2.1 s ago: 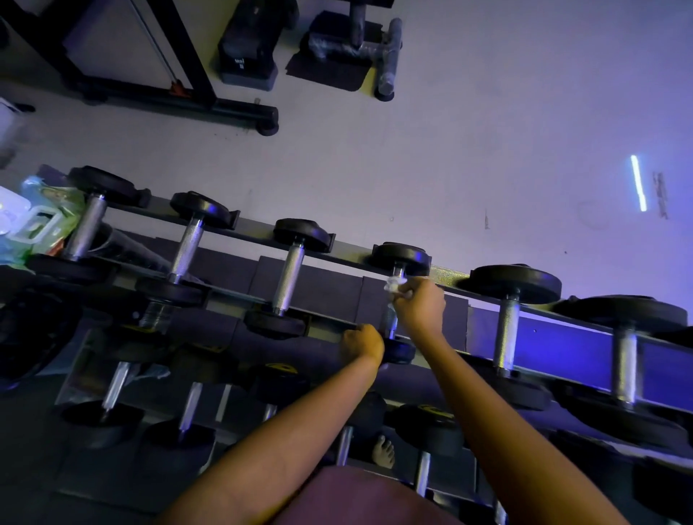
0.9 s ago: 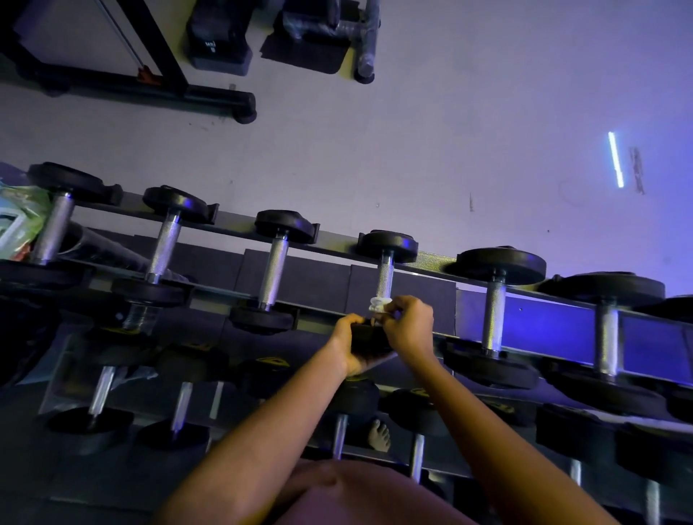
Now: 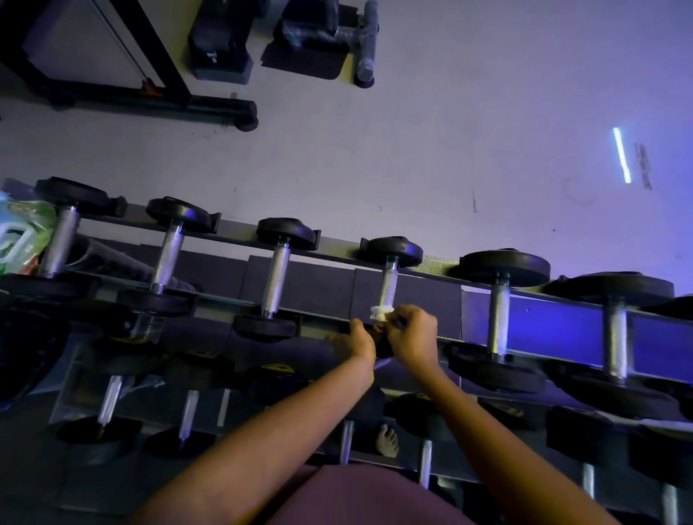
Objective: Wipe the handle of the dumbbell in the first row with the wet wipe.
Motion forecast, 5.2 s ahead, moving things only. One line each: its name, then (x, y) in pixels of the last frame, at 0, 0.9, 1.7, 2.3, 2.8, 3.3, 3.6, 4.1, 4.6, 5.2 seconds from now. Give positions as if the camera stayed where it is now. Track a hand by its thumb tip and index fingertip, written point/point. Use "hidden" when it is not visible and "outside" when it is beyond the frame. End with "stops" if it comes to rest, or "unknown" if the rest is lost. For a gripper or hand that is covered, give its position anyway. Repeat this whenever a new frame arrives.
white wet wipe: (380, 314) (385, 317) (417, 363) (545, 414) (557, 408) (536, 342) (510, 335) (502, 310) (503, 295) (503, 296)
left hand: (356, 323)/(349, 335) (365, 334)/(352, 334) (377, 350)/(385, 358) (502, 414)/(512, 421) (515, 424)/(521, 428) (505, 366)/(485, 376) (488, 355)/(489, 365) (484, 354)/(493, 372) stops
right hand: (393, 326)/(386, 324) (392, 327)/(391, 322) (418, 371)/(425, 367) (541, 424)/(547, 421) (557, 415)/(561, 408) (542, 352)/(543, 343) (516, 344)/(515, 337) (508, 321)/(503, 315) (512, 294)/(509, 288) (510, 298)/(508, 296)

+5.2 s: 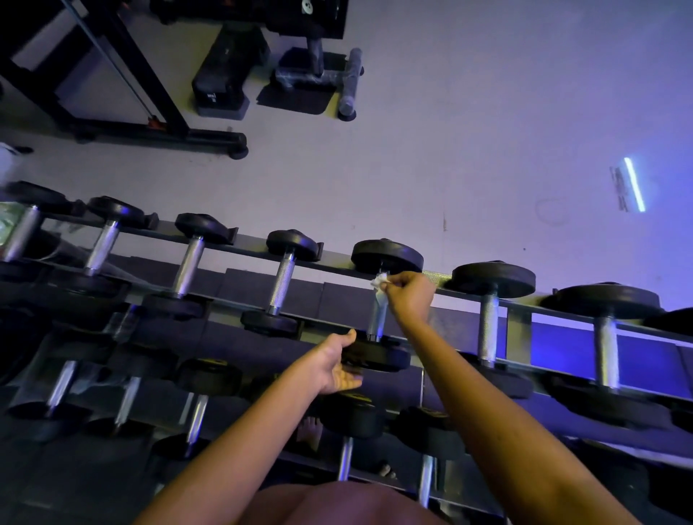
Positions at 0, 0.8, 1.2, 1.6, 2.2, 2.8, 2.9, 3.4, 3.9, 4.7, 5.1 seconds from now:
white wet wipe: (380, 283) (383, 282) (380, 309) (378, 312) (374, 301) (375, 292) (371, 312) (380, 283) (372, 321) (381, 292) (379, 285)
left hand: (357, 333)/(366, 354) (357, 331)/(366, 355) (357, 333)/(368, 357) (357, 332)/(367, 355) (357, 330)/(364, 355) (356, 331)/(365, 357) (357, 332)/(365, 358) (360, 337)/(366, 354) (355, 333)/(372, 347) (359, 332)/(360, 346) (354, 333)/(353, 335)
right hand: (386, 284)/(385, 283) (386, 286)/(389, 285) (384, 313)/(389, 311) (381, 326)/(385, 324) (379, 312)/(377, 307) (381, 296)/(380, 298) (376, 321)/(379, 319) (386, 287)/(385, 285) (378, 330)/(378, 327) (384, 293)/(386, 292) (379, 293)/(387, 294)

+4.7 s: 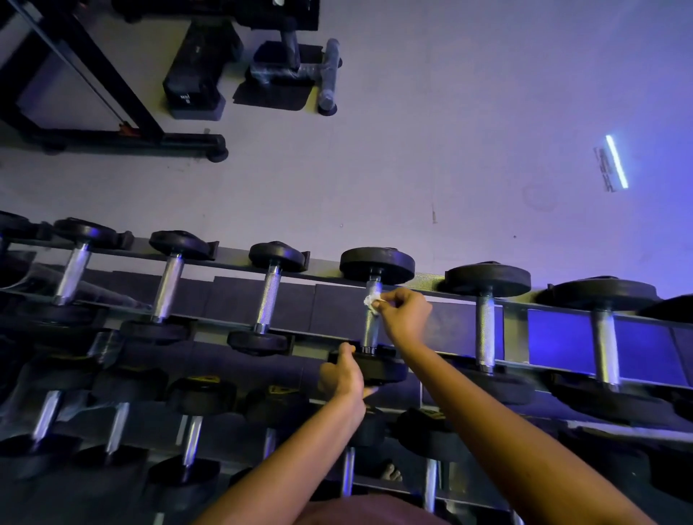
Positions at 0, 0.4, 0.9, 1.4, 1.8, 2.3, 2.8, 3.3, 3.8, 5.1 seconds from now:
white wet wipe: (372, 301) (370, 295) (371, 288) (366, 328) (366, 329) (374, 338) (499, 356) (487, 346) (484, 324) (482, 338)
left hand: (352, 346)/(354, 359) (347, 348)/(347, 349) (344, 347)/(346, 355) (338, 346)/(344, 354) (338, 345)/(347, 355) (341, 347)/(349, 355) (453, 361)/(448, 369) (458, 357)/(453, 362) (450, 356)/(439, 365) (454, 351)/(450, 363)
right hand: (376, 302)/(378, 301) (371, 303)/(379, 304) (377, 293)/(378, 290) (371, 341)/(370, 343) (373, 339)/(371, 341) (383, 348)/(381, 349) (507, 369)/(508, 368) (498, 356)/(495, 355) (491, 337)/(491, 336) (488, 350)/(490, 348)

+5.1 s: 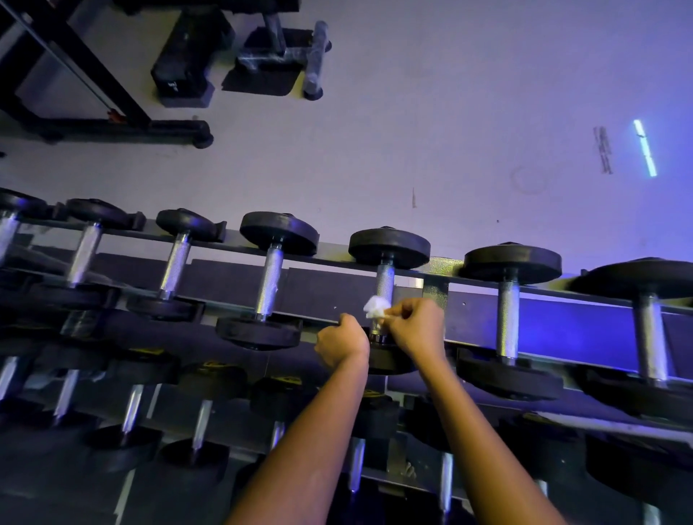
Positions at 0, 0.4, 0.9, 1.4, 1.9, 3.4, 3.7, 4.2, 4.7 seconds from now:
white wet wipe: (377, 307) (380, 264) (375, 306) (375, 313) (375, 321) (378, 307) (379, 273) (376, 322) (381, 323)
left hand: (342, 319)/(346, 332) (342, 319)/(351, 330) (343, 321)/(347, 331) (352, 323)/(353, 333) (360, 342)/(365, 345) (344, 326)/(351, 331) stops
right hand: (381, 319)/(384, 318) (385, 266)/(386, 265) (380, 313)/(382, 313) (380, 327)/(385, 329) (382, 333)/(386, 335) (380, 316)/(385, 318) (383, 281)/(390, 280) (384, 331)/(386, 332) (392, 334)/(390, 334)

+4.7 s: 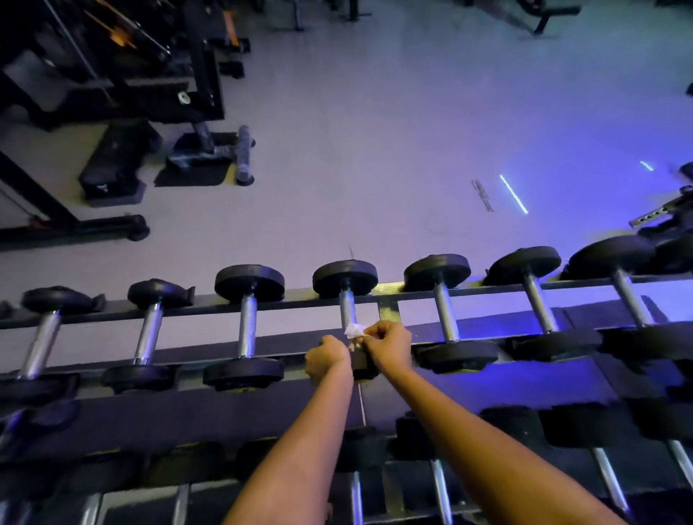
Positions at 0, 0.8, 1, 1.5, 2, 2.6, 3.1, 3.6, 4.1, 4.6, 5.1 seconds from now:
white wet wipe: (354, 332) (468, 321) (467, 320) (449, 312) (452, 323) (451, 321) (439, 285) (449, 299) (450, 325) (447, 299) (453, 325)
left hand: (323, 343)/(333, 349) (451, 328)/(445, 336) (438, 330)/(436, 341) (428, 328)/(433, 341) (421, 312)/(423, 340) (421, 310)/(425, 337) (421, 312)/(426, 339) (420, 313)/(424, 338) (420, 314)/(423, 339) (422, 314)/(425, 339) (431, 331)/(434, 341)
right hand: (364, 339)/(363, 339) (477, 326)/(475, 325) (477, 323)/(475, 325) (460, 314)/(458, 314) (461, 332)/(459, 331) (463, 330)/(463, 330) (447, 290)/(445, 287) (457, 298)/(456, 295) (462, 334)/(463, 336) (452, 302)/(455, 303) (462, 333)/(466, 332)

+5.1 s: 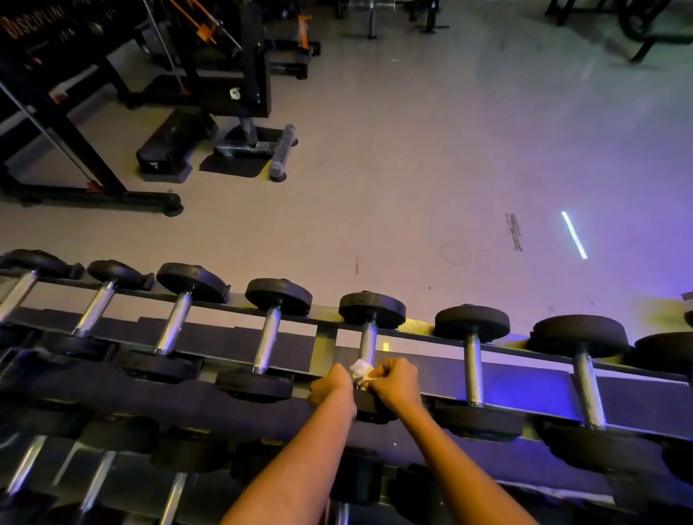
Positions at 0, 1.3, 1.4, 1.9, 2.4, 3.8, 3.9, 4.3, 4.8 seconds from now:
white wet wipe: (361, 370) (367, 345) (370, 329) (361, 371) (366, 351) (376, 373) (380, 374) (401, 409) (415, 487)
left hand: (341, 370)/(345, 382) (343, 375)/(340, 384) (346, 377)/(337, 388) (333, 371)/(343, 380) (333, 371)/(345, 382) (348, 369)/(353, 384) (351, 377)/(357, 390) (350, 413)/(356, 408) (358, 477)/(368, 480)
right hand: (369, 382)/(370, 382) (373, 348)/(374, 350) (377, 334)/(376, 333) (370, 381)/(374, 382) (371, 362)/(374, 364) (380, 383)/(384, 383) (386, 388)/(392, 388) (399, 423)/(409, 420) (415, 509)/(422, 499)

